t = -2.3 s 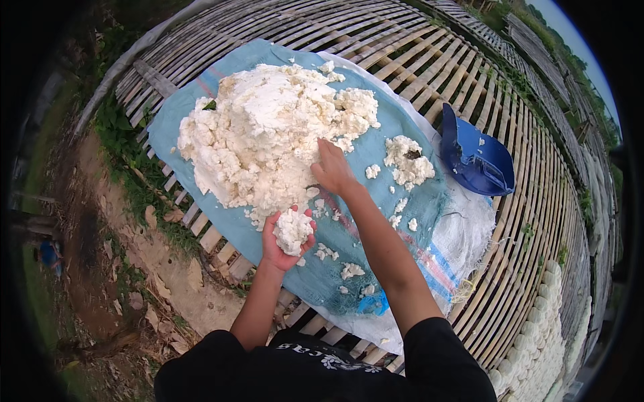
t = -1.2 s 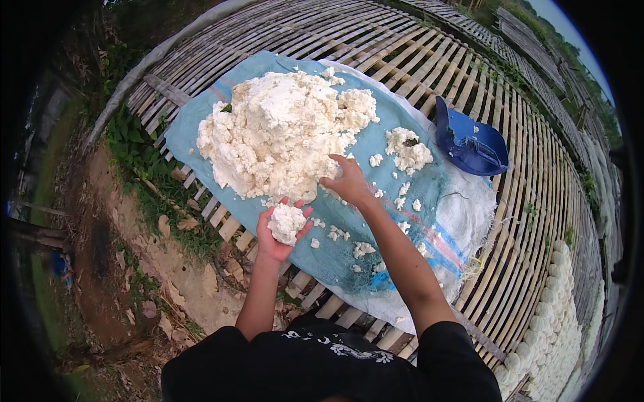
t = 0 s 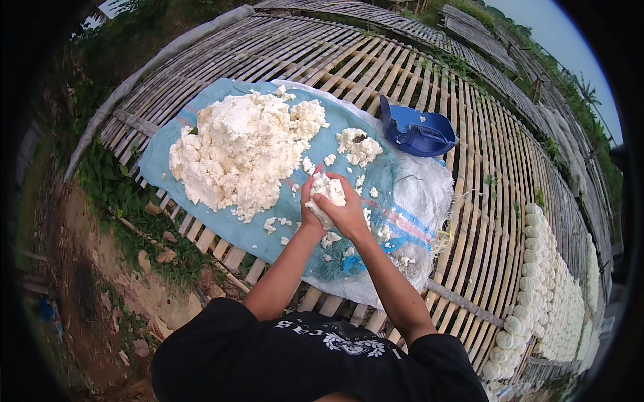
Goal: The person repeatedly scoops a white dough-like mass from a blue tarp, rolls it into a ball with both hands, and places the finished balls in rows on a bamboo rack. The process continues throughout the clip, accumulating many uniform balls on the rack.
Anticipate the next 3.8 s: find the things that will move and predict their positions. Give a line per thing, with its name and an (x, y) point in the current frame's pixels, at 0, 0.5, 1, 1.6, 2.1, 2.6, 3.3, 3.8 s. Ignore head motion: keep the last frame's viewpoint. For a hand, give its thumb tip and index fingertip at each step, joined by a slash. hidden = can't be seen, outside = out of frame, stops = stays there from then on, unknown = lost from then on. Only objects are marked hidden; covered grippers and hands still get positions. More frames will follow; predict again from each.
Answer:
white dough ball: (325, 195) (331, 196) (335, 202) (340, 192) (340, 186) (341, 193) (356, 194) (364, 207)
left hand: (309, 175)/(323, 164) (320, 179)/(337, 173) (322, 176)/(340, 168) (323, 178)/(343, 174) (314, 172)/(339, 163) (326, 173)/(354, 173) (325, 177)/(350, 164) (341, 180)/(366, 168)
right hand: (316, 196)/(324, 177) (324, 199)/(336, 167) (328, 200)/(337, 174) (334, 188)/(338, 174) (339, 187)/(345, 170) (333, 197)/(343, 170) (349, 197)/(364, 175) (358, 211)/(373, 185)

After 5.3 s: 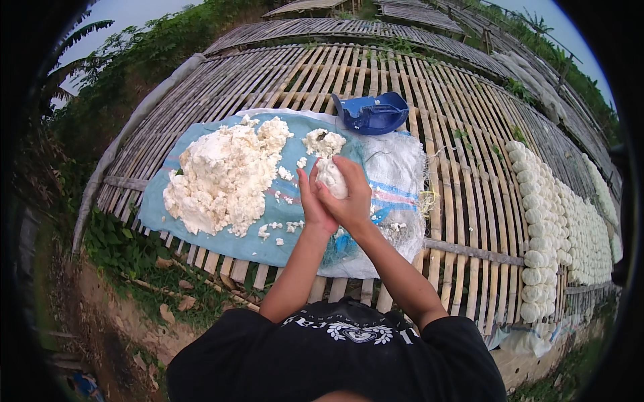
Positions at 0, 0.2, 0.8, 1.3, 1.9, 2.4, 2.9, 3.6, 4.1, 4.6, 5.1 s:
white dough ball: (331, 179) (332, 186) (398, 207) (510, 249) (535, 243) (531, 246) (533, 243) hidden hidden hidden hidden
white dough ball: hidden hidden hidden hidden hidden hidden hidden hidden hidden (323, 157) (311, 168)
small dark debris scrap: (321, 136) (321, 136) (321, 136) (321, 136) (321, 136) (321, 136) (321, 136) (322, 137) (307, 122) (292, 108) hidden
left hand: (302, 174)/(328, 163) (307, 171)/(331, 156) (367, 182)/(381, 175) (494, 233)/(502, 240) (524, 230)/(522, 234) (530, 238)/(529, 231) (515, 228)/(514, 219) (285, 207)/(288, 205) (298, 148)/(300, 147) (314, 142)/(316, 143) (310, 170)/(306, 159)
right hand: (316, 197)/(324, 169) (324, 195)/(334, 165) (382, 222)/(398, 188) (503, 256)/(513, 239) (541, 250)/(543, 241) (544, 317)/(542, 313) (531, 279)/(527, 276) (329, 139)/(333, 138) (321, 111)/(323, 115) (330, 160)/(334, 149) (321, 183)/(318, 155)

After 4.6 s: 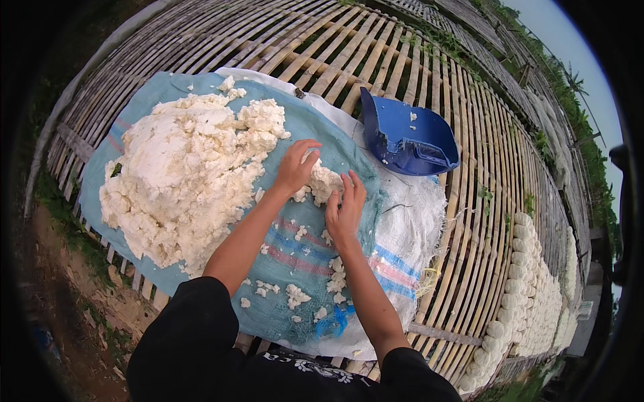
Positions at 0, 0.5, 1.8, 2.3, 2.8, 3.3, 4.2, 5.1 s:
white dough ball: (324, 184) (304, 200) (264, 244) (269, 265) (245, 284) (248, 268) (296, 250) (300, 268)
left hand: (318, 158)/(319, 155) (301, 203)/(299, 182) (243, 223)/(267, 215) (252, 238)/(279, 223) (226, 265)/(243, 265) (227, 247)/(247, 242) (275, 222)/(306, 215) (281, 235)/(308, 220)
right hand: (332, 193)/(342, 177) (312, 224)/(319, 186) (285, 253)/(298, 212) (269, 281)/(270, 251) (284, 213)/(291, 183) (293, 201)/(294, 194) (292, 250)/(303, 221) (314, 279)/(317, 240)

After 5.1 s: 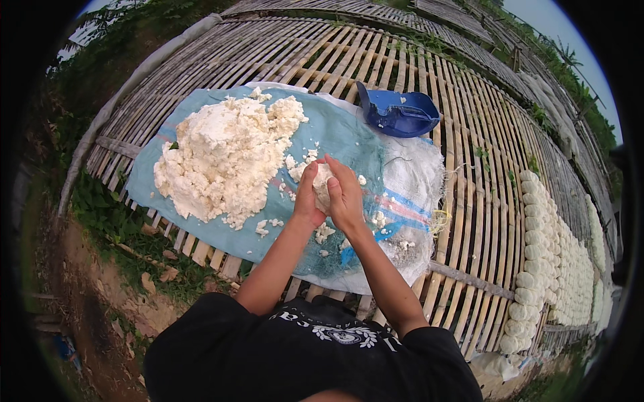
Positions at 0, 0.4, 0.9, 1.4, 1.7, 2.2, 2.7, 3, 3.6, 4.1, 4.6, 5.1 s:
white dough ball: (322, 185) (338, 175) (335, 182) (325, 190) (328, 189) (322, 185) (322, 199) (326, 199) (365, 214) (459, 274) (518, 292) (537, 263)
left hand: (306, 161)/(325, 157) (313, 157)/(334, 154) (309, 167)/(336, 165) (309, 166)/(335, 165) (311, 164)/(331, 159) (304, 161)/(323, 154) (308, 164)/(332, 160) (311, 171)/(337, 170) (332, 174)/(353, 168) (421, 215)/(435, 220) (493, 261)/(502, 271) (523, 248)/(520, 248)
right hand: (331, 178)/(331, 158) (335, 172)/(341, 156) (323, 186)/(335, 166) (318, 190)/(330, 170) (320, 184)/(328, 166) (312, 185)/(327, 160) (314, 189)/(325, 167) (316, 194)/(329, 167) (358, 199)/(367, 177) (428, 251)/(448, 237) (491, 291)/(511, 277) (524, 262)/(531, 252)

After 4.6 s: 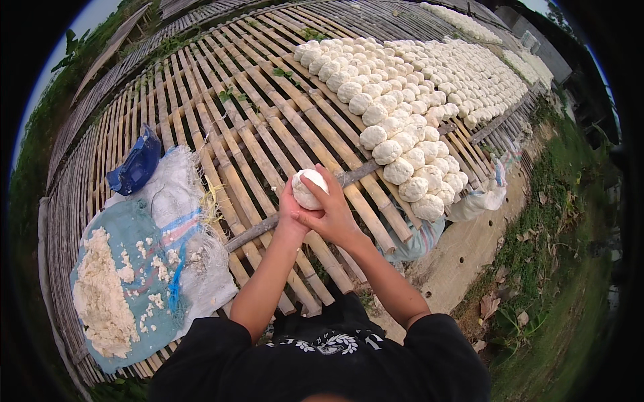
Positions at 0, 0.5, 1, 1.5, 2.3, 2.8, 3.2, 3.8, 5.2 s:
white dough ball: (309, 189) (360, 112) (368, 120) (360, 144) hidden hidden hidden hidden hidden
blue mesh tarp: (131, 281) (131, 281) (131, 281) (131, 281) (132, 310) (114, 321) (104, 336) (119, 316) (119, 316)
left hand: (290, 174)/(315, 168) (343, 113)/(345, 114) (366, 120)/(361, 113) (270, 177)/(264, 169) (122, 297)/(120, 295) (93, 324)/(99, 321) (90, 324)/(96, 318) (140, 306)/(129, 323) (98, 296)/(100, 285)
right hand: (296, 212)/(307, 174) (353, 124)/(356, 107) (423, 163)/(421, 158) (343, 194)/(339, 192) (116, 247)/(124, 249) (85, 281)/(89, 274) (76, 270)/(80, 259) (131, 267)/(130, 250) (100, 280)/(101, 272)

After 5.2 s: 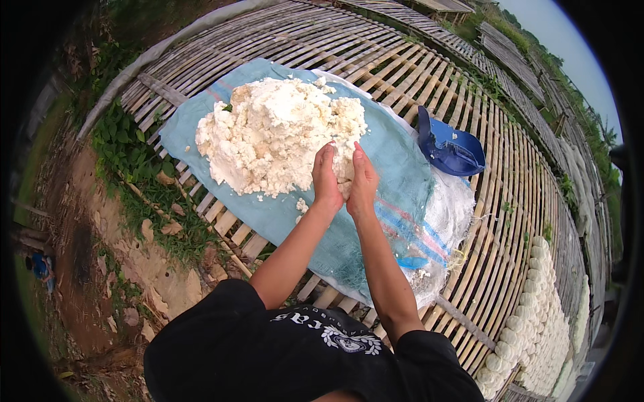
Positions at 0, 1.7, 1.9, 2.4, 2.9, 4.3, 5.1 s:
white dough ball: (343, 169) (341, 195) (338, 201) (356, 204) (360, 194) (368, 234) (463, 326)
left hand: (324, 149)/(332, 144) (317, 174)/(347, 169) (317, 178)/(350, 173) (330, 181)/(358, 178) (325, 178)/(351, 174) (355, 204)/(380, 202) (465, 299)/(478, 302)
right hand: (356, 154)/(353, 145) (333, 195)/(350, 172) (326, 205)/(342, 177) (351, 195)/(367, 178) (354, 192)/(373, 176) (373, 239)/(388, 213) (470, 329)/(487, 319)

